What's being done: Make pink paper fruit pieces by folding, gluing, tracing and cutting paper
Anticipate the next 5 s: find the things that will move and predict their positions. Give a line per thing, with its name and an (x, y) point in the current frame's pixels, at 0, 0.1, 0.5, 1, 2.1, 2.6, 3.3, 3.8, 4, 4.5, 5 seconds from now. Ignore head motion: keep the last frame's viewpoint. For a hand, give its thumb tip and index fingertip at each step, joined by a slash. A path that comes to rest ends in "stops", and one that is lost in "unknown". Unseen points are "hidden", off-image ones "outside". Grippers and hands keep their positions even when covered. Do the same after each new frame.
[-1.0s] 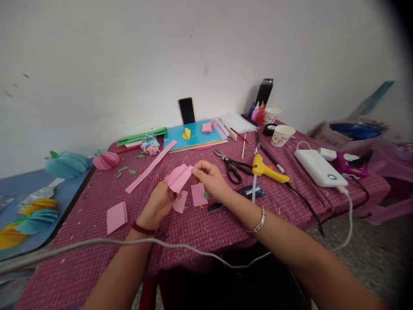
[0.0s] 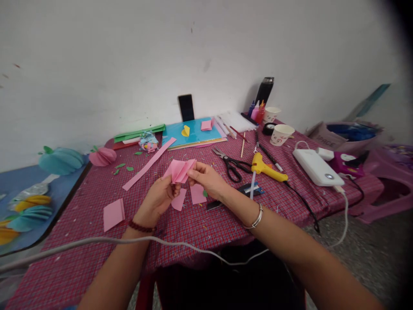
pleated pink paper piece: (180, 171) (181, 171) (179, 170) (178, 169) (184, 174) (183, 177) (186, 177) (183, 180) (184, 181) (186, 177) (185, 178)
right hand: (187, 172)/(192, 175) (186, 173)/(191, 175) (187, 170)/(194, 173) (191, 166)/(193, 175) (188, 171)/(190, 173) (186, 173)/(190, 175) (188, 174)/(186, 174) (185, 180)/(183, 177) (184, 181)/(182, 178) (185, 173)/(183, 172) (186, 178)/(187, 175)

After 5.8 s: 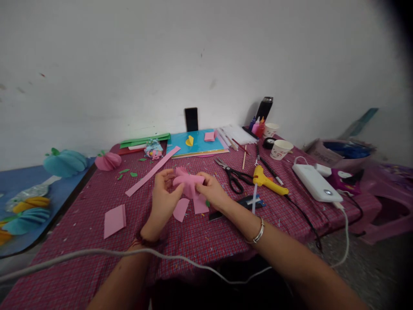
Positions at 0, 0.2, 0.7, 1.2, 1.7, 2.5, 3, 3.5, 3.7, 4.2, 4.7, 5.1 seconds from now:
pleated pink paper piece: (188, 183) (186, 187) (189, 187) (191, 189) (195, 191) (191, 196) (191, 195) (190, 194) (186, 191) (194, 197) (188, 201) (187, 202)
left hand: (183, 184)/(175, 172) (187, 186)/(184, 177) (188, 186)/(185, 185) (188, 187)/(184, 193) (193, 191)/(189, 197) (189, 186)/(183, 195) (192, 192)/(182, 201) (178, 172)/(174, 188) (180, 173)/(181, 187) (196, 196)/(183, 207) (192, 183)/(190, 201) (176, 174)/(180, 190)
right hand: (195, 186)/(196, 185) (194, 187)/(196, 187) (192, 183)/(192, 186) (192, 182)/(192, 185) (191, 182)/(194, 188) (192, 180)/(194, 193) (185, 199)/(195, 206) (192, 183)/(194, 194) (184, 190)/(186, 184) (183, 209)/(194, 208) (188, 196)/(196, 204) (194, 208)/(197, 221)

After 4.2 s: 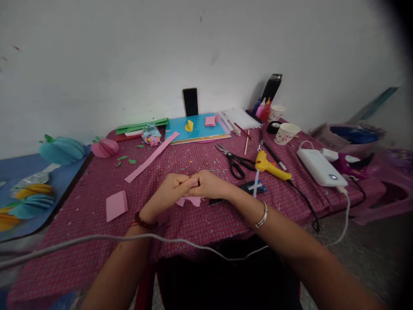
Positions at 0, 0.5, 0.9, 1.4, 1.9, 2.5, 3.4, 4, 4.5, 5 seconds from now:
pleated pink paper piece: (193, 183) (187, 187) (186, 188) (162, 182) hidden hidden hidden hidden hidden hidden
left hand: (195, 181)/(182, 193) (191, 169)/(190, 187) (173, 159)/(178, 176) (152, 180)/(169, 192) (167, 188)/(169, 198) (154, 133)/(152, 122) (155, 139)/(151, 129) unknown
right hand: (182, 195)/(194, 194) (187, 182)/(196, 190) (193, 194)/(196, 206) (164, 197)/(176, 208) (163, 191)/(153, 181) (169, 115)/(167, 123) (151, 120)/(148, 124) (207, 113)/(207, 112) (217, 115)/(218, 115) (220, 98)/(220, 101)

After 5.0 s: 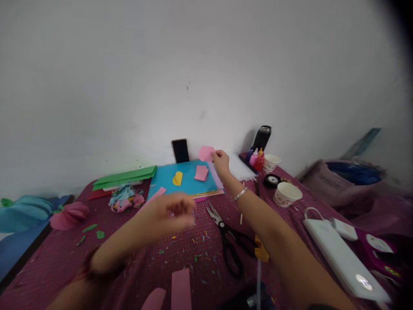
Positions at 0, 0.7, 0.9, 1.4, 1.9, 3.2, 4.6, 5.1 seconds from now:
rounded pink paper stack: (206, 154) (176, 207) (176, 208) (177, 209) (178, 214) (181, 213) (187, 222) (189, 224)
right hand: (212, 152)/(212, 155) (195, 208)/(189, 197) (186, 224)/(188, 196) (187, 219)/(186, 207) (187, 231)/(189, 219) (194, 231)/(192, 221) (192, 226)/(197, 224) (193, 226)/(199, 225)

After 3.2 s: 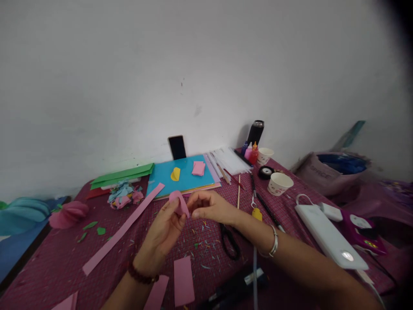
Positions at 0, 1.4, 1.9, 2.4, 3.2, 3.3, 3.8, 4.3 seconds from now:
rounded pink paper stack: (179, 203) (185, 212) (187, 213) (187, 210) (160, 216) (155, 224) (136, 252) (140, 251)
creased pink paper oval: hidden hidden hidden hidden (199, 207) (204, 206) (205, 166) (185, 172)
left hand: (179, 198)/(178, 199) (182, 206)/(187, 212) (185, 211)/(188, 208) (191, 211)/(192, 209) (166, 215)/(164, 208) (162, 222)/(160, 215) (142, 256)/(137, 253) (145, 254)/(142, 249)
right hand: (191, 217)/(189, 209) (189, 215)/(195, 213) (191, 215)/(196, 214) (192, 211)/(198, 213) (200, 207)/(196, 198) (203, 205)/(199, 197) (207, 164)/(204, 161) (195, 162)/(191, 153)

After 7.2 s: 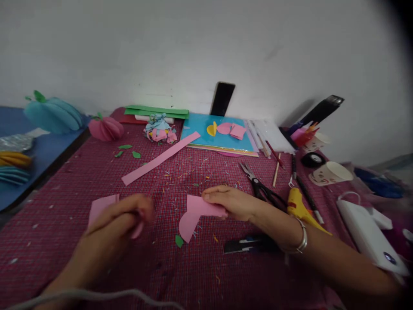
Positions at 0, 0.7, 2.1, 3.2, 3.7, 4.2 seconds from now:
folded pink paper semicircle: (188, 226) (188, 226) (188, 226) (190, 228) (211, 212) (223, 214)
folded pink paper rectangle: (204, 206) (194, 202) (202, 196) (248, 184) (221, 223) hidden
rounded pink paper stack: (137, 226) (170, 234) (171, 191) stops
left hand: (139, 216)/(141, 219) (180, 220)/(183, 237) (182, 213)/(177, 209) (196, 223)/(190, 227) (223, 215)/(231, 190) (225, 223)/(214, 221)
right hand: (202, 200)/(208, 206) (200, 199)/(206, 205) (206, 197)/(211, 200) (245, 195)/(248, 190) (224, 214)/(224, 210) (230, 205)/(228, 209)

